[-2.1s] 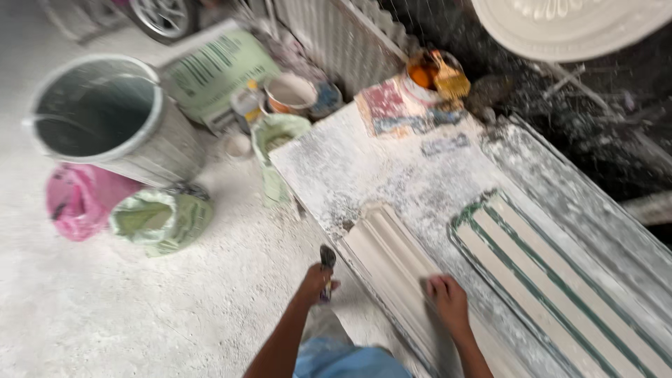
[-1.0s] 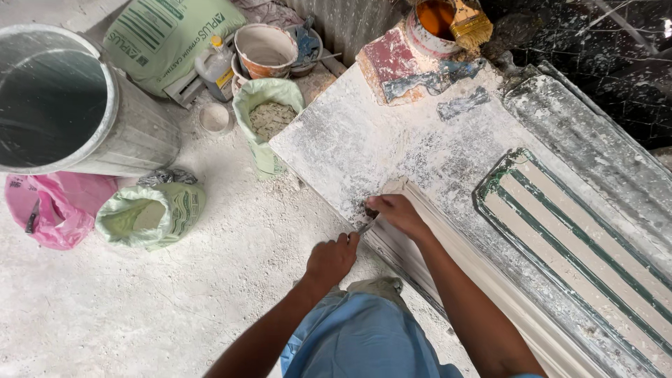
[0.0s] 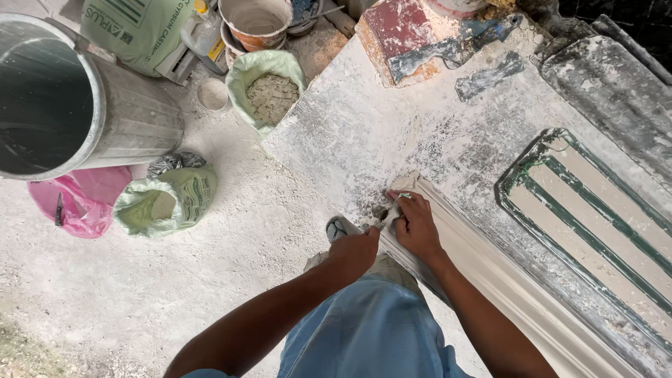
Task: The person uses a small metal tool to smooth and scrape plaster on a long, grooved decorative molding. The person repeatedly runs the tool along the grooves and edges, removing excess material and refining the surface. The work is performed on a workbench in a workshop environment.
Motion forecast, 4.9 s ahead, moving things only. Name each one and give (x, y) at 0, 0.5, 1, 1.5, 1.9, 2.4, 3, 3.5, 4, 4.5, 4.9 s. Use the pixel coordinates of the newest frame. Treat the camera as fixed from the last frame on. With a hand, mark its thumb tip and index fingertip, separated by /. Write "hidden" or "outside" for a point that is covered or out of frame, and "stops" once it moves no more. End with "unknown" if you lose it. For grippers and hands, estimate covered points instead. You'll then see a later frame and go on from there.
small metal scraper: (382, 223) (374, 217) (413, 221) (480, 240) (436, 201) (406, 180) (431, 200) (423, 184) (453, 216) (487, 250) (530, 286)
long grooved plaster molding: (499, 289) (508, 286) outside stops
left hand: (365, 251)/(365, 236) (357, 240)/(362, 220) (410, 221)/(413, 221) (464, 242)/(464, 228) (417, 208)/(421, 194) (395, 188)/(382, 167) (418, 209)/(416, 197) (417, 182)/(433, 186) (448, 221)/(462, 221) (485, 253)/(492, 243) (535, 292)/(537, 282)
right hand: (402, 219)/(392, 192) (413, 210)/(399, 196) (431, 254)/(435, 227) (492, 256)/(485, 235) (452, 222)/(443, 202) (404, 205)/(412, 186) (539, 314)/(529, 312) (524, 330)/(564, 341) (522, 331)/(566, 342) (521, 332)/(561, 344) (512, 329)/(554, 339)

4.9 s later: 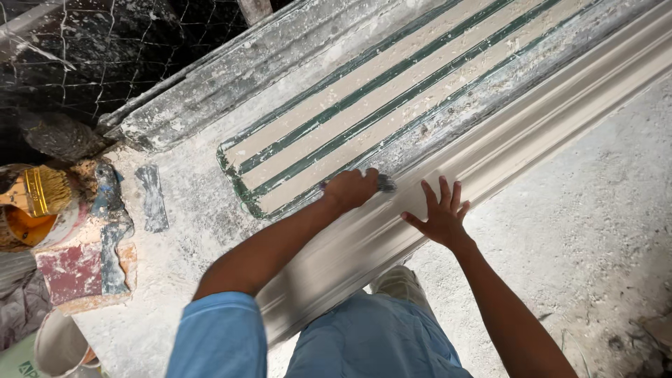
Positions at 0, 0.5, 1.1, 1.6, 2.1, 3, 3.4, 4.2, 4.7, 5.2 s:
small metal scraper: (368, 184) (306, 223) (297, 226) (314, 215) (350, 193) (329, 195) (338, 189) (329, 205) (393, 160) (460, 119)
left hand: (372, 184)/(367, 175) (301, 235)/(318, 212) (294, 233)/(313, 213) (312, 220)/(326, 203) (348, 201)/(359, 185) (330, 202)/(346, 186) (334, 198)/(353, 182) (333, 211)/(344, 192) (400, 163)/(409, 150) (475, 111)/(467, 107)
right hand: (399, 217)/(422, 177) (384, 231)/(400, 193) (469, 146)/(484, 124) (479, 145)/(485, 124) (479, 151)/(486, 128) (476, 150)/(485, 124) (476, 149)/(485, 123) (476, 150)/(485, 125) (477, 147)/(495, 120) (468, 154)/(490, 132)

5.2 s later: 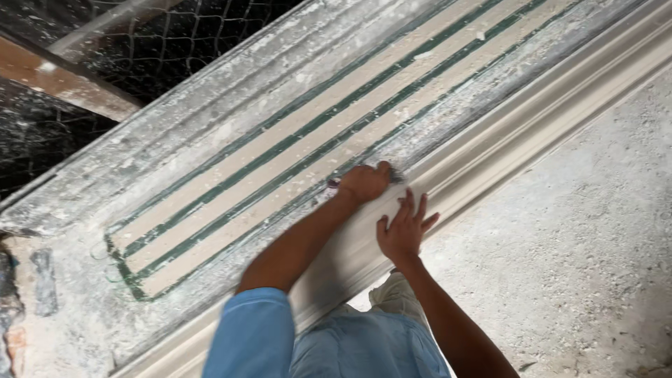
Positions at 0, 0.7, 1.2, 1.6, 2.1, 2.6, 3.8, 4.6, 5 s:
small metal scraper: (374, 180) (408, 147) (489, 96) (455, 121) (541, 67) (596, 23) outside outside outside
left hand: (387, 171)/(381, 166) (414, 154)/(422, 140) (509, 89)/(498, 83) (457, 125)/(464, 113) (546, 71)/(551, 54) (611, 18)/(606, 9) outside outside outside
right hand: (383, 216)/(404, 192) (487, 139)/(506, 122) (480, 146)/(497, 130) (542, 124)/(553, 105) (618, 79)/(623, 61) (670, 30)/(671, 9) outside outside outside

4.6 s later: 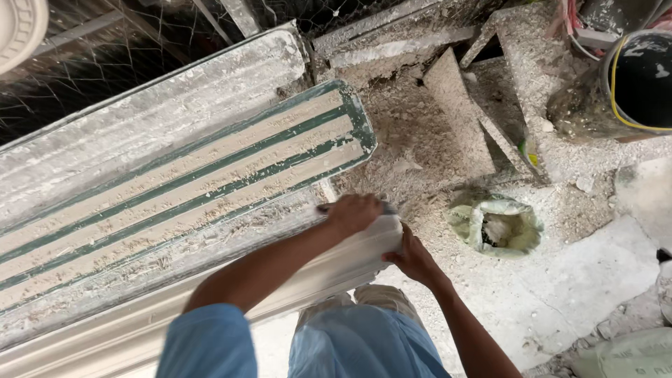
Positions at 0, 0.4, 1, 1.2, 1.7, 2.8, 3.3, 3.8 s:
small metal scraper: (362, 208) (357, 196) (399, 285) (425, 286) (460, 264) (379, 178) (431, 206) (450, 242)
long grooved plaster molding: (178, 315) (178, 315) (178, 315) (178, 315) (195, 301) (196, 306) (218, 299) (218, 299)
left hand: (376, 212)/(379, 205) (371, 193)/(364, 189) (385, 271)/(403, 270) (364, 272)/(379, 266) (344, 211)/(324, 197) (341, 233)/(325, 215) stops
right hand: (382, 256)/(398, 221) (380, 249)/(396, 214) (404, 302)/(402, 276) (431, 314)/(425, 293) (468, 273)/(460, 262) (379, 187)/(372, 193) (441, 216)/(433, 217) (452, 252)/(449, 243)

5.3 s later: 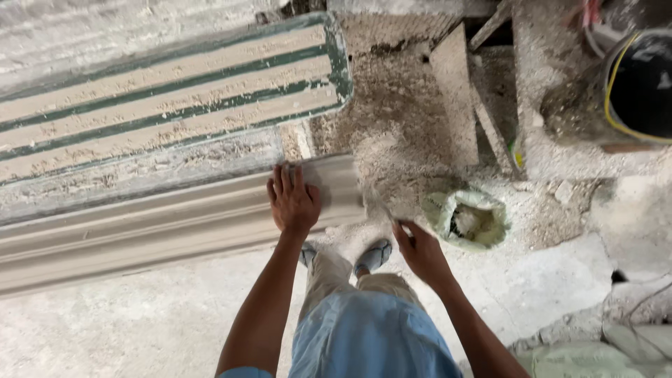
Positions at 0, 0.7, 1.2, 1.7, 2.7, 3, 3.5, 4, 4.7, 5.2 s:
small metal scraper: (393, 220) (392, 220) (389, 218) (372, 206) (383, 209) (381, 214) (371, 197) (369, 186) (390, 198) (398, 187)
long grooved plaster molding: (168, 225) (168, 225) (168, 225) (168, 225) (168, 225) (168, 225) (168, 225) (146, 233) (147, 229) (157, 225)
left hand: (308, 184)/(296, 164) (310, 182)/(296, 163) (311, 182)/(297, 160) (311, 183)/(298, 163) (311, 186)/(297, 163) (311, 185)/(297, 163) (319, 185)/(303, 163) (331, 186)/(315, 166) (355, 184)/(356, 161) (349, 185)/(345, 157)
right hand: (389, 224)/(389, 219) (389, 224)/(389, 218) (388, 225)/(390, 221) (382, 218)/(383, 214) (383, 216)/(384, 213) (383, 225)/(385, 219) (371, 209)/(375, 202) (362, 204)/(370, 206) (394, 207)/(398, 206) (391, 194)/(394, 201)

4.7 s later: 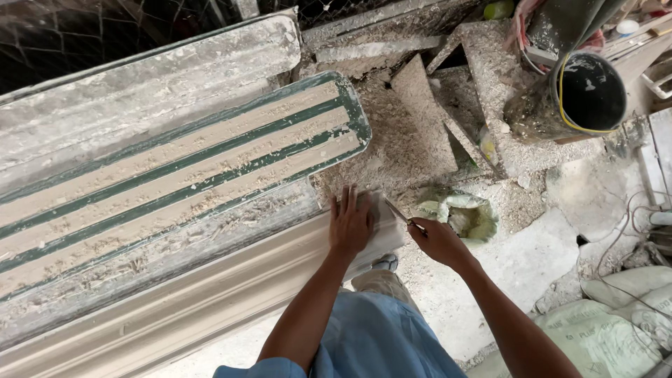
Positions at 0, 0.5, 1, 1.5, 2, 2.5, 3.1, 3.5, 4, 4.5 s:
small metal scraper: (405, 219) (413, 209) (396, 214) (382, 207) (416, 200) (371, 209) (448, 216) (417, 243) (398, 236) (433, 230)
long grooved plaster molding: (194, 307) (206, 300) (200, 303) (196, 304) (197, 306) (195, 305) (196, 300) (203, 304) (208, 305) (212, 311)
left hand: (371, 213)/(366, 192) (367, 215)/(357, 191) (366, 212)/(352, 185) (370, 217)/(351, 186) (366, 208)/(353, 183) (368, 213)/(351, 183) (361, 209)/(355, 183) (362, 214)/(364, 201) (349, 210)/(351, 196) (351, 204)/(352, 184)
right hand: (413, 227)/(413, 225) (409, 217)/(411, 222) (399, 222)/(404, 221) (369, 232)/(375, 203) (420, 209)/(424, 212) (375, 231)/(378, 231) (451, 232)/(450, 227) (422, 254)/(421, 246) (406, 245)/(402, 239) (441, 245)/(436, 230)

